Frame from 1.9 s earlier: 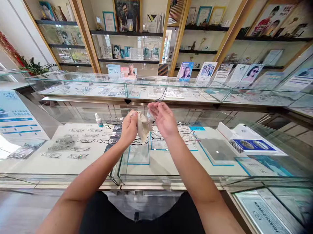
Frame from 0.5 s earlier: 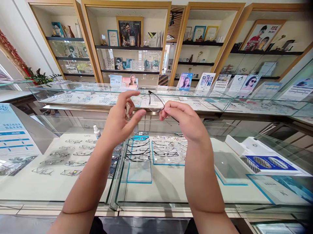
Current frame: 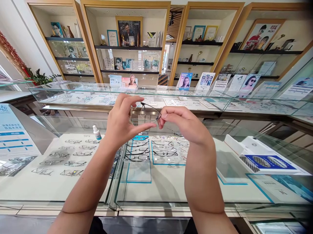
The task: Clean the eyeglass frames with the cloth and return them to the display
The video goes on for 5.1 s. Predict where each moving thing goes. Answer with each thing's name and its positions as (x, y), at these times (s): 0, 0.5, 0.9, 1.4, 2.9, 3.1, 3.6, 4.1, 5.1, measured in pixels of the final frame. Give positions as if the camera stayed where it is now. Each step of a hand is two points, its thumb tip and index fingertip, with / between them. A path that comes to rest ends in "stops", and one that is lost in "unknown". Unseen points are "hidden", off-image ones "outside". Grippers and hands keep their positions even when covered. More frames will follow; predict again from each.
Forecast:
black half-rim eyeglasses: (149, 113) (150, 113) (144, 109) (144, 96) (143, 94) (143, 93) (140, 93) stops
beige cleaning cloth: (131, 114) (130, 116) (125, 114) (112, 110) (112, 110) (112, 109) (112, 109) (110, 109) (109, 110)
left hand: (157, 128)/(144, 101) (156, 126)/(145, 102) (153, 123)/(136, 98) (139, 104)/(118, 93) (136, 102)/(116, 87) (135, 101)/(118, 87) (135, 100)/(117, 87) (134, 101)/(114, 88) (136, 102)/(112, 87)
right hand: (161, 115)/(165, 126) (161, 115)/(166, 126) (167, 106)/(165, 110) (159, 107)/(167, 90) (161, 104)/(166, 88) (160, 104)/(166, 87) (158, 104)/(164, 88) (158, 104)/(162, 88) (159, 104)/(164, 84)

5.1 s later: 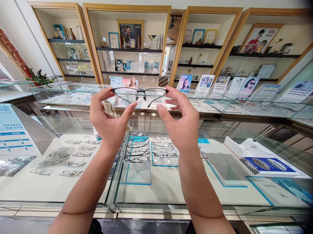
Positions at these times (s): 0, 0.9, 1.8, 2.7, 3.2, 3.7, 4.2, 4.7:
right hand: (160, 106)/(164, 86) (160, 103)/(163, 84) (162, 100)/(162, 88) (170, 98)/(166, 89) (171, 98)/(168, 92) (174, 98)/(169, 91) stops

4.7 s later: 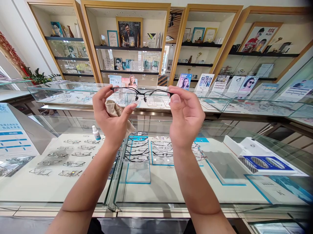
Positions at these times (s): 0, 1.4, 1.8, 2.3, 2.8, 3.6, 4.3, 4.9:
black half-rim eyeglasses: (141, 95) (142, 98) (142, 97) (141, 96) (142, 96) (144, 96) (142, 98) (145, 110)
beige cleaning cloth: (114, 110) (114, 115) (114, 114) (115, 111) (116, 110) (118, 111) (118, 112) (121, 117)
left hand: (137, 104)/(113, 86) (143, 113)/(113, 93) (142, 111)/(112, 93) (138, 105)/(112, 89) (139, 106)/(114, 88) (142, 105)/(119, 89) (140, 107)/(117, 89) (143, 119)/(130, 93)
right hand: (175, 96)/(169, 91) (169, 95)/(166, 92) (170, 95)/(166, 91) (170, 95)/(167, 92) (171, 95)/(167, 95) (173, 95)/(168, 94) (169, 97)/(167, 97) (158, 105)/(155, 105)

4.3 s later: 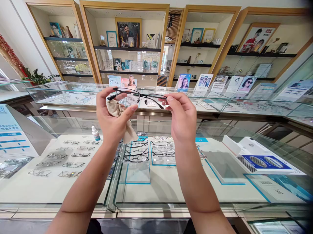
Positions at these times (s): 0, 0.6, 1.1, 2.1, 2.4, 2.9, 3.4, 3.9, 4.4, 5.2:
black half-rim eyeglasses: (141, 98) (143, 110) (145, 116) (146, 115) (147, 116) (143, 118) (146, 131) (148, 139) (161, 164) (159, 163)
beige cleaning cloth: (117, 113) (120, 117) (122, 121) (124, 124) (125, 125) (121, 136) (122, 146) (128, 120) (122, 136) (129, 124)
left hand: (139, 107)/(116, 90) (142, 119)/(129, 94) (143, 121)/(134, 96) (143, 118)/(136, 93) (145, 118)/(139, 98) (137, 110)/(141, 111) (148, 114)/(143, 128) (143, 122)/(130, 129) (142, 126)/(130, 131) (142, 127)/(130, 131)
right hand: (168, 97)/(165, 98) (157, 105)/(154, 106) (148, 118)/(147, 119) (146, 117)/(148, 118) (146, 117)/(148, 118) (151, 116)/(148, 115) (149, 123)/(142, 128) (165, 131)/(161, 133) (172, 161)/(170, 162) (168, 160)/(167, 161)

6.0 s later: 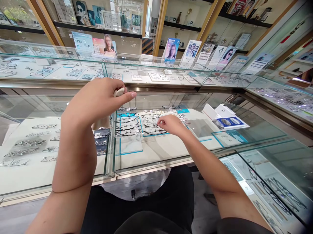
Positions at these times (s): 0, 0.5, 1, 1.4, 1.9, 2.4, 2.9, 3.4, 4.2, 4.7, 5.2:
beige cleaning cloth: (119, 92) (119, 93) (109, 83) (102, 101) (115, 97) (118, 94) (117, 94) (103, 63) (114, 68) (132, 80) (133, 80)
round dark-rimmed eyeglasses: hidden (157, 125) (153, 88) (136, 76) (135, 75) (137, 72) (139, 73) (144, 78) (148, 67) (151, 67) (153, 67)
left hand: (136, 97)/(122, 103) (135, 97)/(122, 103) (128, 84)/(119, 95) (133, 69)/(131, 83) (135, 76)/(130, 76) (135, 74)/(130, 72) (135, 75)/(133, 72) (111, 66)/(117, 64) (124, 69)/(128, 56) (136, 82)/(143, 70) (135, 79)/(138, 77)
right hand: (160, 124)/(158, 127) (158, 124)/(156, 127) (158, 89)/(154, 90) (144, 80)/(133, 82) (144, 80)/(130, 81) (140, 73)/(144, 72) (140, 74)/(144, 78) (146, 78)/(150, 81) (151, 66)/(154, 73) (155, 63)/(157, 69) (159, 58)/(160, 65)

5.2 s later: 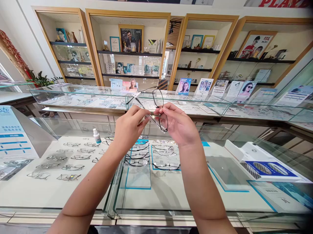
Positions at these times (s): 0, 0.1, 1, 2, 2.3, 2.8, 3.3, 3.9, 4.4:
beige cleaning cloth: (142, 120) (142, 120) (134, 139) (137, 152) stops
round dark-rimmed eyeglasses: (159, 110) (163, 106) (173, 97) (174, 102) (170, 105) (164, 119) (149, 140) (140, 144) (140, 145)
small white spray bottle: (97, 136) (97, 136) (97, 136) (96, 134) (96, 134) (98, 130) (122, 138) (131, 142) (131, 142)
left hand: (146, 117)/(148, 115) (145, 117)/(147, 117) (148, 119)/(146, 113) (109, 124)/(103, 117) (101, 135)/(91, 132) (104, 130)/(101, 129) (116, 126)/(126, 136) (131, 135)/(133, 142) (133, 135)/(134, 143)
right hand: (162, 108)/(164, 111) (167, 105)/(169, 109) (176, 100)/(175, 104) (177, 101)/(178, 105) (171, 105)/(175, 109) (163, 122)/(168, 123) (147, 137)/(150, 138) (139, 143)/(142, 146) (139, 143)/(142, 146)

